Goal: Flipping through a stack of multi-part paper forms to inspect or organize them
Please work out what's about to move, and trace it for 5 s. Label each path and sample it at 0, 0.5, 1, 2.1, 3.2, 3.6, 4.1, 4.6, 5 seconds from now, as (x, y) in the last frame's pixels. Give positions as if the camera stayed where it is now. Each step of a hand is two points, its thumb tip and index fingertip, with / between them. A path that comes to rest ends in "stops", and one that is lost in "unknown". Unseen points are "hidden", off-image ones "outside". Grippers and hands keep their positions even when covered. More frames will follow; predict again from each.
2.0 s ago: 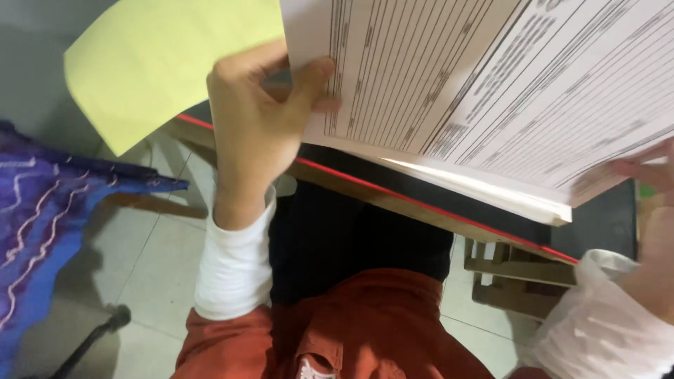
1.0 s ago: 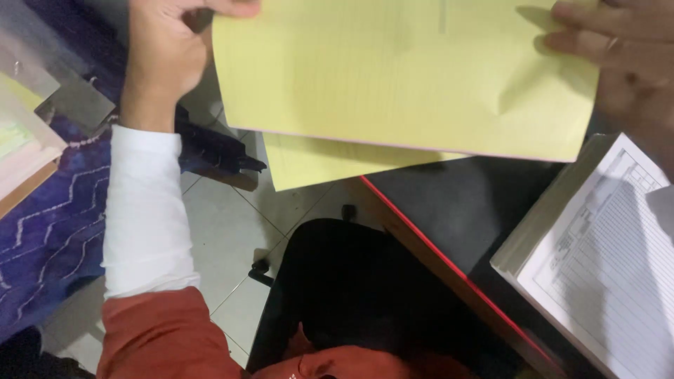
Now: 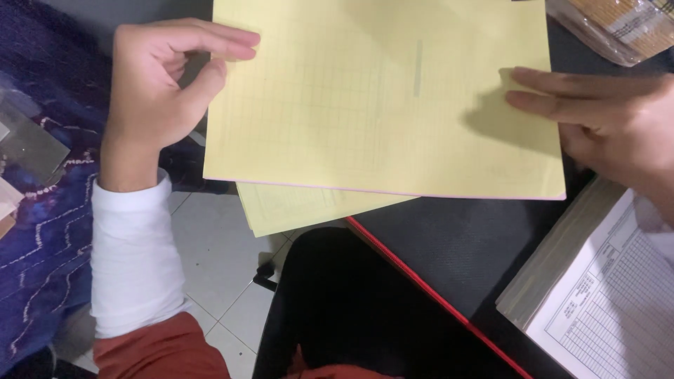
bundle of forms with yellow back: (384, 84) (411, 83) (427, 85) (408, 86) (427, 73) (407, 77) (409, 77) (419, 74) (388, 77)
left hand: (224, 55)/(251, 54) (310, 234)/(213, 134) (307, 220)/(202, 123) (212, 99)/(203, 55) (260, 180)/(232, 126) (261, 180)/(225, 80) (263, 184)/(221, 72) (229, 85)/(225, 96) (229, 97)/(239, 70)

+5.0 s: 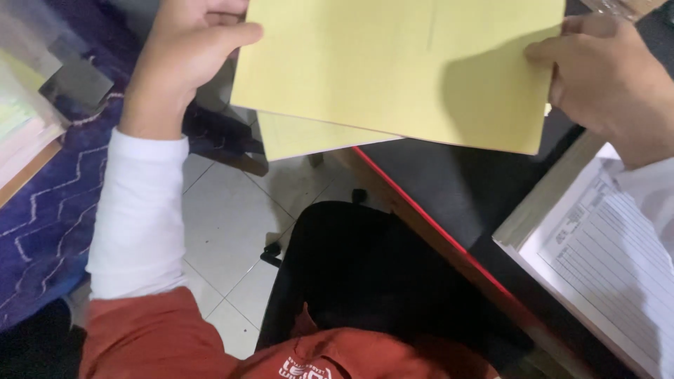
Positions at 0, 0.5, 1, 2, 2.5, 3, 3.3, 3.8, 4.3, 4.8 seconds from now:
bundle of forms with yellow back: (400, 51) (386, 48) stops
stack of white gridded multi-part forms: (611, 258) (611, 258) (611, 258) (611, 258) (611, 258) (611, 258) (616, 247) (627, 244) (628, 242) (633, 238)
left hand: (260, 37)/(270, 12) (262, 31)/outside (266, 30)/outside (535, 289)/(538, 250) outside outside outside outside outside outside
right hand: (533, 45)/(519, 42) (536, 60)/(538, 30) (575, 50)/(575, 32) unknown

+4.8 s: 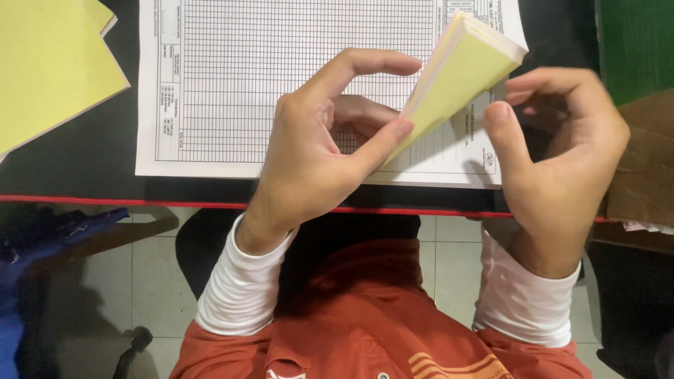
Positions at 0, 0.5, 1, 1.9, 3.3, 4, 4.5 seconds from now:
stack of white gridded multi-part forms: (321, 58) (327, 58) (333, 42) (330, 62) (330, 53) (328, 49) (326, 46)
left hand: (414, 125)/(414, 74) (425, 158)/(421, 80) (421, 143)/(407, 96) (394, 137)/(433, 114) (450, 183)/(447, 97) (437, 160)/(433, 71) (442, 186)/(434, 75)
right hand: (494, 101)/(509, 88) (534, 77)/(556, 25) (514, 123)/(545, 47) (551, 107)/(531, 76) (488, 131)/(541, 74) (494, 141)/(537, 90) (486, 129)/(542, 78)

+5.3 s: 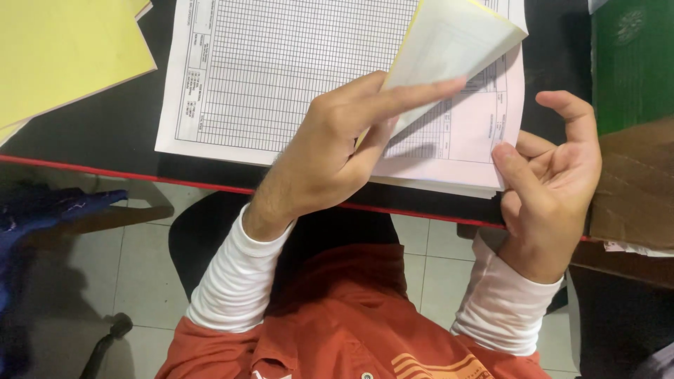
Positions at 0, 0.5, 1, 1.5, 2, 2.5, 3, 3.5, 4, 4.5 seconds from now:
left hand: (391, 119)/(450, 72) (421, 128)/(420, 62) (407, 111)/(411, 112) (410, 119)/(414, 94) (433, 168)/(436, 105) (420, 136)/(416, 131) (425, 138)/(408, 133) (407, 133)/(430, 98) (419, 143)/(433, 112) (422, 146)/(433, 112)
right hand: (499, 143)/(541, 103) (491, 137)/(530, 98) (508, 137)/(506, 140) (503, 144)/(534, 116) (490, 138)/(538, 110) (503, 142)/(516, 108) (489, 135)/(536, 99) (504, 134)/(504, 139) (498, 131)/(492, 141) (504, 130)/(511, 168)

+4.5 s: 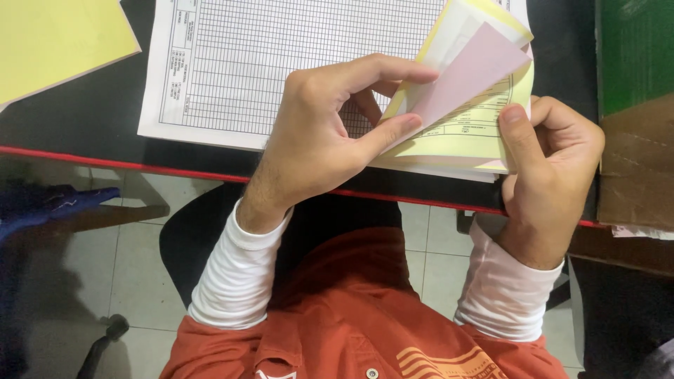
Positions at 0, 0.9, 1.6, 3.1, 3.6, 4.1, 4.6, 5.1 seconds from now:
left hand: (421, 120)/(432, 80) (426, 124)/(430, 84) (416, 105)/(430, 85) (425, 116)/(419, 74) (417, 112)/(425, 82) (412, 103)/(423, 79) stops
right hand: (508, 105)/(515, 146) (516, 103)/(516, 145) (515, 104)/(514, 142) (511, 105)/(507, 129) stops

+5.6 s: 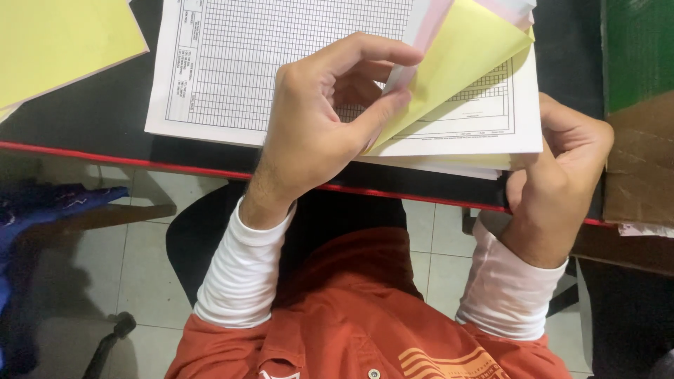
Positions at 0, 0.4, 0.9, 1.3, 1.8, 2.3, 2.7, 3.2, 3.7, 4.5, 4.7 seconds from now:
left hand: (409, 91)/(417, 62) (413, 100)/(416, 75) (415, 105)/(418, 75) (417, 106)/(419, 77) (415, 105)/(418, 79) (413, 99)/(417, 80) (417, 112)/(421, 75) (410, 98)/(429, 67) (403, 100)/(434, 73) (427, 113)/(425, 81) (415, 104)/(432, 71)
right hand: (506, 110)/(491, 104) (504, 108)/(506, 79) (510, 105)/(501, 92) (506, 123)/(497, 96) (506, 110)/(500, 76) (505, 108)/(497, 125) (506, 105)/(505, 138) (505, 102)/(505, 138) (505, 103)/(506, 139) (508, 100)/(500, 133) (506, 101)/(500, 134)

